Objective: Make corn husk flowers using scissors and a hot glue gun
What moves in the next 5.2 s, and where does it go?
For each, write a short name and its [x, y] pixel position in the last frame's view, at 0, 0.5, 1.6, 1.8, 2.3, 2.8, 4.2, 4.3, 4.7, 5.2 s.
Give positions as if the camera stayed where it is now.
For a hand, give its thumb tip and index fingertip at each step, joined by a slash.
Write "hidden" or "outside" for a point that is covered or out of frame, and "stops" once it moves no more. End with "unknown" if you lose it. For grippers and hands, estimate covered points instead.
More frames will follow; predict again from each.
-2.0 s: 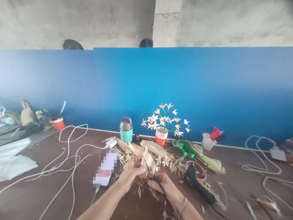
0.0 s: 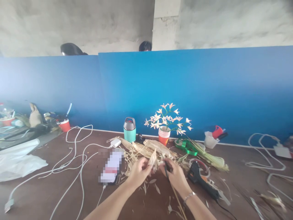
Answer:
black-handled scissors: [165, 167] [165, 170] [165, 169] [166, 169] [165, 169] [166, 169] [160, 176] stops
pale corn husk piece: [153, 161] [155, 163] [153, 159] [153, 159] [152, 158] [142, 154] [144, 152] stops
left hand: [153, 165]/[152, 167] [156, 171]/[158, 171] [157, 169]/[156, 172] [156, 170]/[156, 174] [156, 169]/[157, 172] [151, 161]/[150, 165] [150, 160]/[148, 165] [151, 161]/[149, 165] stops
right hand: [161, 166]/[161, 161] [157, 170]/[158, 162] [158, 168]/[160, 161] [158, 168]/[160, 161] [158, 169]/[159, 161] [158, 168]/[159, 162] [152, 178]/[153, 176] stops

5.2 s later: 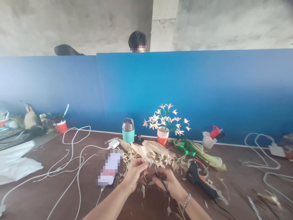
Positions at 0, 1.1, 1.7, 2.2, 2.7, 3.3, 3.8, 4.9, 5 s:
pale corn husk piece: [144, 153] [143, 153] [143, 152] [143, 153] [143, 153] [146, 155] [147, 154] [151, 155] [151, 155]
left hand: [151, 163]/[147, 167] [149, 164]/[147, 168] [147, 159]/[146, 165] [149, 162]/[148, 161] [147, 160]/[144, 153] [151, 163]/[148, 156] [150, 164]/[149, 157] [148, 164]/[146, 166] [148, 164]/[146, 168]

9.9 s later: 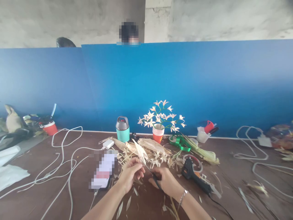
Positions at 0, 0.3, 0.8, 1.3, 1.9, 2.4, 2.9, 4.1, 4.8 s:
left hand: [144, 164]/[140, 166] [145, 165]/[141, 166] [146, 166]/[142, 168] [144, 162]/[140, 165] [144, 163]/[140, 165] [145, 164]/[142, 166] [146, 165]/[141, 166] [138, 159]/[137, 161] [141, 160]/[139, 164]
right hand: [149, 182]/[148, 179] [149, 182]/[147, 178] [149, 181]/[149, 180] [149, 181]/[148, 179] [149, 181]/[149, 181] [148, 182]/[147, 180] [149, 182]/[148, 181] [149, 186]/[150, 185] [150, 184]/[151, 186]

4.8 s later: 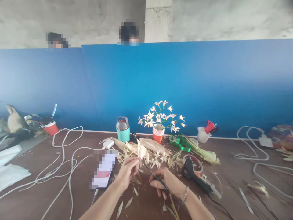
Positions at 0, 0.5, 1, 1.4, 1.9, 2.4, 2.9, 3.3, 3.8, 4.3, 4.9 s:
pale corn husk piece: [142, 151] [142, 152] [142, 150] [141, 150] [142, 151] [134, 150] [134, 150] [134, 150] hidden hidden hidden
small corn husk petal: hidden hidden hidden hidden hidden [134, 157] [135, 156] [136, 158] [142, 160] stops
left hand: [141, 160]/[139, 164] [141, 160]/[138, 162] [141, 158]/[138, 162] [141, 159]/[138, 166] [140, 157]/[138, 162] [134, 153]/[133, 155] [137, 155]/[134, 156] [137, 156]/[135, 155] [143, 163]/[140, 163] stops
right hand: [150, 184]/[151, 186] [150, 184]/[151, 186] [149, 182]/[151, 184] [148, 183]/[150, 185] [147, 179]/[149, 179] [151, 180]/[151, 179] [160, 181]/[154, 171] [161, 181]/[157, 175] [148, 179]/[145, 171] stops

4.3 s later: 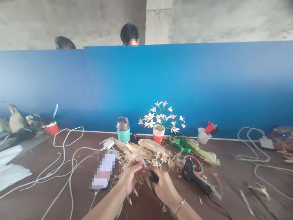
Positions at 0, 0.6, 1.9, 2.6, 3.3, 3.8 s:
black-handled scissors: [151, 174] [151, 173] [152, 174] [154, 175] [163, 187] [163, 189]
small corn husk petal: [143, 161] [142, 161] [142, 162] [143, 162] [139, 163] [136, 161]
left hand: [144, 164]/[142, 163] [144, 164]/[141, 163] [144, 165]/[140, 163] [143, 165]/[140, 164] [141, 163]/[139, 166] [134, 163]/[135, 166]
right hand: [149, 179]/[144, 170] [149, 178]/[145, 171] [151, 178]/[147, 178] [153, 176]/[152, 179] [169, 190]/[168, 186] [173, 193]/[166, 185]

